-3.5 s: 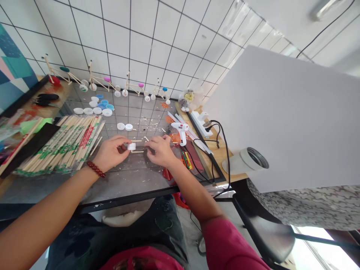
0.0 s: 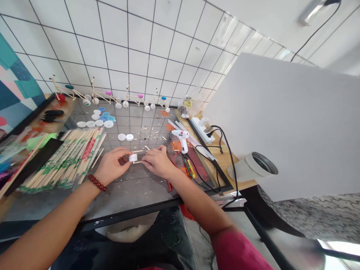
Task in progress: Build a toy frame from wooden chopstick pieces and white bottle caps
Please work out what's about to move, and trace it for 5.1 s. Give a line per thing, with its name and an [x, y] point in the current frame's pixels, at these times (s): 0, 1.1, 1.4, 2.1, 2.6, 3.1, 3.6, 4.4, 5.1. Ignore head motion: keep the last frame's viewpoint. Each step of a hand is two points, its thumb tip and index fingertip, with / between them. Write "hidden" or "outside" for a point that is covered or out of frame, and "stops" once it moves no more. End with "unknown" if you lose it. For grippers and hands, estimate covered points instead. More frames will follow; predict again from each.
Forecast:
right hand: [143, 162]/[143, 164] [150, 159]/[145, 157] [152, 158]/[145, 155] [150, 160]/[145, 157] [150, 159]/[145, 156] [146, 164]/[143, 160] [143, 164]/[141, 162] stops

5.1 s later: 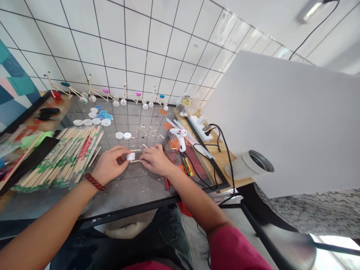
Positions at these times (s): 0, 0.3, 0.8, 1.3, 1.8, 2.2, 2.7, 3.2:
right hand: [141, 161]/[141, 162] [144, 159]/[139, 158] [148, 155]/[144, 154] [149, 158]/[147, 159] [149, 158]/[146, 158] [149, 158]/[145, 158] [149, 158]/[146, 159] [150, 149]/[145, 146]

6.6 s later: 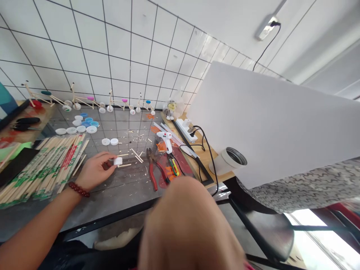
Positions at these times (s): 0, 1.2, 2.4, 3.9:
right hand: [133, 237]/[128, 221] [127, 167]/[127, 168] [127, 166]/[125, 168] [137, 157]/[131, 156]

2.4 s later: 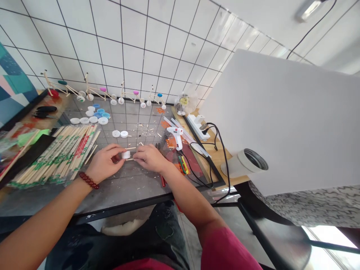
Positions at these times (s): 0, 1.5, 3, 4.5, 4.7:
right hand: [135, 159]/[133, 160] [146, 151]/[140, 149] [136, 159]/[135, 160] [134, 160]/[134, 159] [140, 153]/[136, 152]

